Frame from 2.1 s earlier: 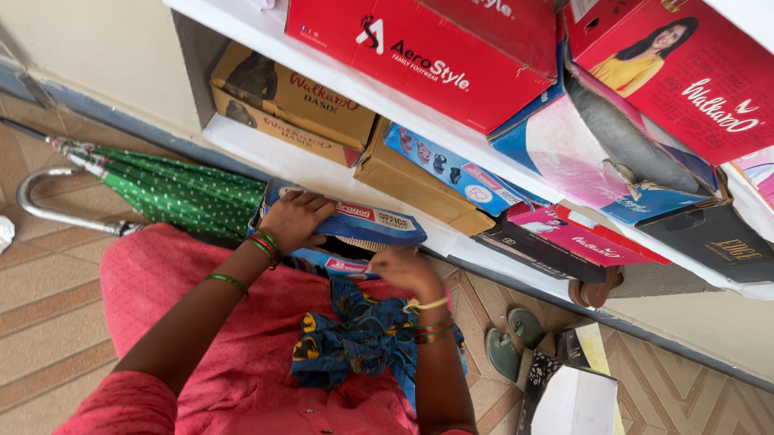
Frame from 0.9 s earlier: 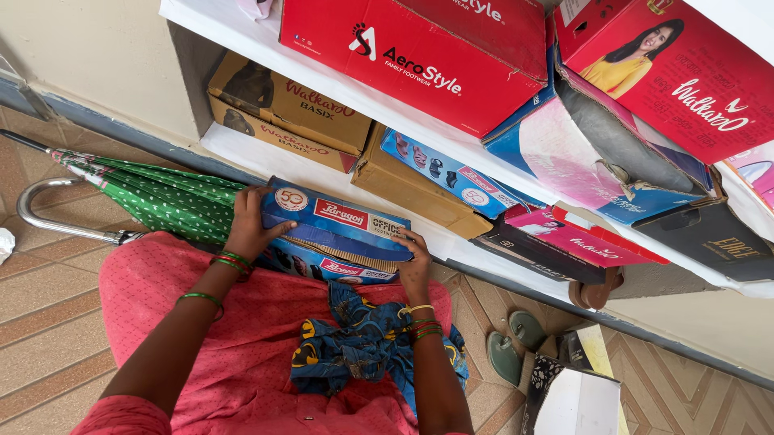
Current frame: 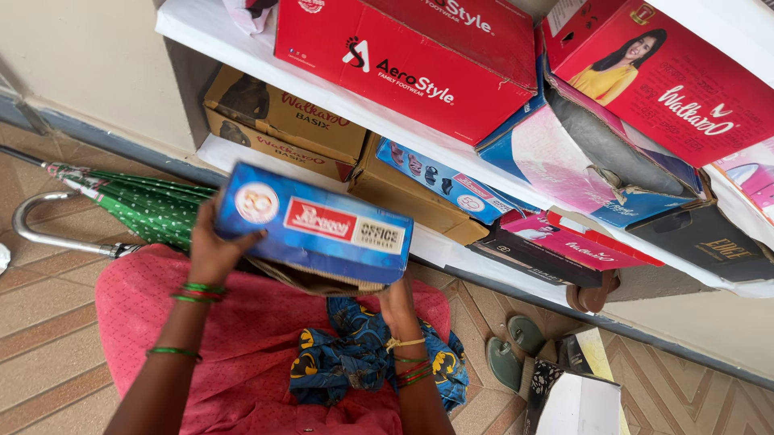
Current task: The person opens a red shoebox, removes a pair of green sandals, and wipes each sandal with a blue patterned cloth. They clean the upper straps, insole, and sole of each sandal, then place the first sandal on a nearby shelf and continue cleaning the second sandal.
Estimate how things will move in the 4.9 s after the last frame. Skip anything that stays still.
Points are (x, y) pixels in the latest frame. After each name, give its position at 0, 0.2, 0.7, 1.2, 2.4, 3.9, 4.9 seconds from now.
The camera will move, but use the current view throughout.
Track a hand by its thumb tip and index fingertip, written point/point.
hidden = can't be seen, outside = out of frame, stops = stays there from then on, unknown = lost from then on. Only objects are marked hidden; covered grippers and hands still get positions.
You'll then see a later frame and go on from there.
blue Paragon shoebox: (314, 230) (300, 184) (294, 131) (308, 117) (291, 120) stops
red AeroStyle shoebox: (406, 63) (406, 63) (406, 63) (406, 63) (398, 73) (321, 231) (317, 242)
left hand: (264, 233)/(227, 194) (241, 190)/(202, 144) (256, 118)/(191, 71) (295, 101)/(238, 51) (356, 153)/(350, 130) (295, 262)/(300, 259) (296, 279)/(284, 274)
right hand: (393, 260)/(381, 253) (388, 223)/(384, 208) (377, 169)/(388, 139) (344, 155)/(356, 140) (430, 110)/(448, 111) (335, 281)/(339, 280) (326, 292)/(325, 289)

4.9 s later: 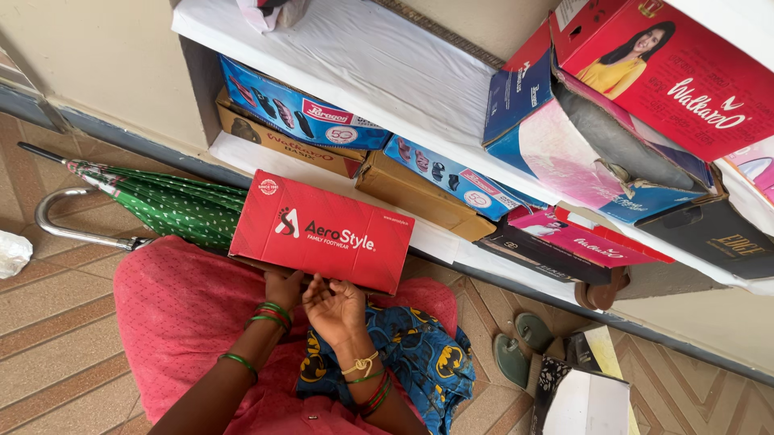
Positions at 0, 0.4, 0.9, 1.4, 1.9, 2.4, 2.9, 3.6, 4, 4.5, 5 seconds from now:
green beaded sandal with brown sole: hidden hidden hidden hidden hidden (323, 242) (323, 235) (330, 220) (343, 212) (320, 211) (324, 211)
left hand: (302, 271)/(290, 266) (308, 274)/(293, 261) (309, 264)/(291, 257) (305, 268)/(287, 263) (301, 280)/(275, 274) (280, 265)/(263, 273) (310, 204)/(319, 152) (293, 215)/(302, 181) (285, 196)/(276, 167) (295, 197)/(325, 180) (286, 182)/(333, 171)
right hand: (332, 283)/(331, 281) (335, 279)/(332, 273) (346, 256)/(343, 264) (352, 256)/(353, 281) (347, 263)/(350, 284) (381, 209)/(378, 223) (338, 232)/(340, 229) (343, 225)/(350, 222) (387, 235)/(388, 236) (346, 274)/(353, 273) (354, 340)/(362, 335)

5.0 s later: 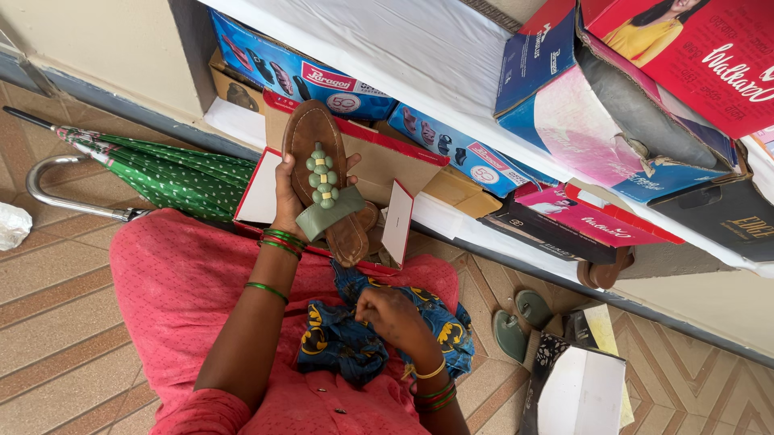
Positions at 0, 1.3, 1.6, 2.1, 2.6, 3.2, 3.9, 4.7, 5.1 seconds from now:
green beaded sandal with brown sole: (325, 185) (330, 185) (323, 183) (314, 179) (316, 169) (318, 161) (320, 160) (334, 162) (316, 158)
blue Batman-patterned cloth: (380, 329) (388, 296) (393, 284) (397, 299) (395, 296) (383, 268) (377, 284) (370, 291) (370, 289)
left hand: (285, 152)/(335, 142) (298, 160)/(345, 148) (283, 154)/(338, 143) (278, 152)/(322, 141) (274, 140)/(326, 129) (278, 140)/(332, 128) (292, 139)/(329, 140) (319, 149)/(340, 143) (298, 145)/(321, 140)
right hand: (356, 317)/(364, 312) (346, 251)/(375, 216) (397, 219)/(418, 202) (360, 292)/(346, 264) (354, 299)/(347, 296) (432, 227)/(423, 220) (346, 203)/(356, 210) (354, 191)/(364, 185) (339, 228)/(339, 222)

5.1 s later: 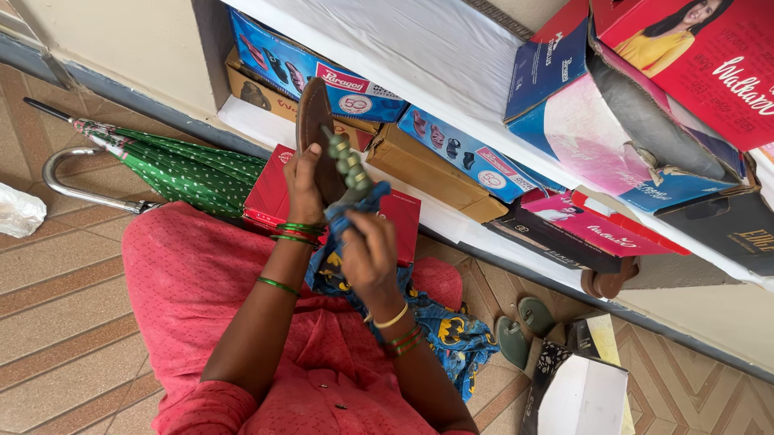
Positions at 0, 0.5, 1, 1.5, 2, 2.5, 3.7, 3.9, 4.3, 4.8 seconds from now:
green beaded sandal with brown sole: (329, 160) (325, 160) (323, 159) (330, 156) (331, 152) (333, 153) (337, 176) (346, 176) (345, 184) (346, 188)
left hand: (313, 146)/(335, 142) (307, 149)/(330, 139) (306, 143)/(333, 139) (318, 144)/(330, 137) (324, 136)/(331, 126) (337, 141)/(309, 116) (325, 159)/(373, 149) (339, 166)/(361, 156) (334, 173)/(358, 165) (327, 160)/(359, 163)
right hand: (351, 228)/(351, 223) (405, 186)/(407, 182) (375, 208)/(379, 204) (347, 233)/(348, 229) (348, 231)/(344, 223) (353, 235)/(348, 218) (395, 222)/(392, 218) (388, 197)/(381, 174) (406, 198)/(398, 182) (406, 206)/(395, 197)

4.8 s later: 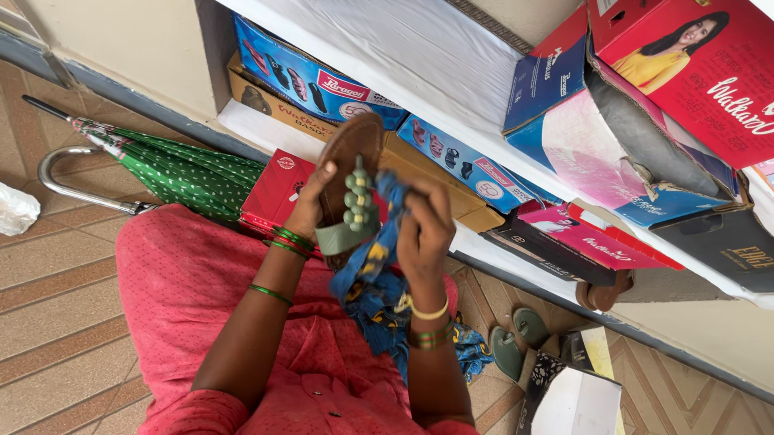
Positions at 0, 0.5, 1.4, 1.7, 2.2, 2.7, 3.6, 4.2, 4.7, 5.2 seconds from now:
green beaded sandal with brown sole: (348, 191) (354, 202) (360, 207) (358, 207) (361, 215) (365, 216) (363, 207) (362, 208) (358, 207) (355, 203)
blue Batman-patterned cloth: (381, 286) (385, 297) (384, 295) (386, 299) (388, 294) (391, 291) (394, 308) (390, 308) (393, 295) (391, 293)
left hand: (331, 163)/(362, 166) (322, 158)/(365, 184) (324, 158)/(376, 173) (327, 160)/(375, 173) (332, 165)/(384, 183) (341, 155)/(395, 184) (333, 147)/(380, 150) (344, 153)/(379, 158) (336, 153)/(382, 141) (332, 148)/(376, 160)
right hand: (408, 211)/(397, 201) (375, 177)/(373, 168) (398, 185)/(392, 165) (404, 210)/(395, 188) (393, 181)/(389, 181) (405, 179)/(399, 179) (393, 229)/(383, 226) (390, 234)/(388, 231) (416, 199)/(385, 169) (426, 208)/(403, 192)

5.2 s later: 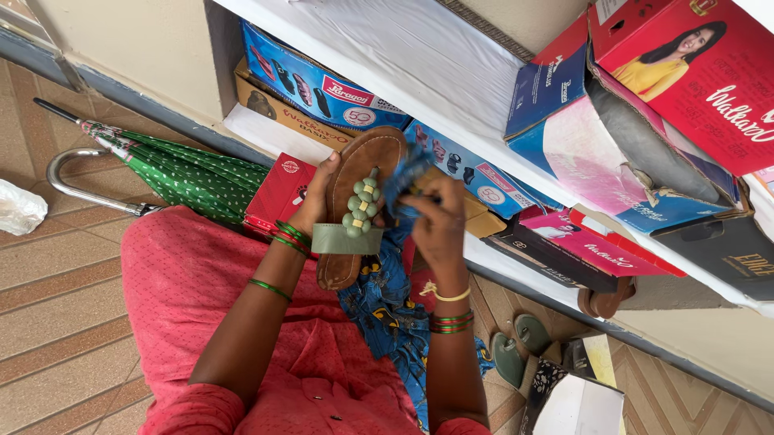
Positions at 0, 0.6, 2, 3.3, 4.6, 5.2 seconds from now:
green beaded sandal with brown sole: (357, 207) (362, 213) (356, 175) (343, 175) (341, 179) (351, 171)
blue Batman-patterned cloth: (392, 296) (390, 304) (395, 312) (382, 308) (378, 304) (399, 318)
left hand: (334, 152)/(378, 164) (346, 157)/(384, 156) (319, 135)/(366, 144) (293, 132)/(341, 123) (289, 131)/(338, 129) (308, 130)/(354, 128)
right hand: (427, 212)/(404, 196) (393, 174)/(390, 163) (339, 231)/(330, 197) (405, 214)/(395, 183) (413, 214)/(405, 186) (348, 225)/(343, 203)

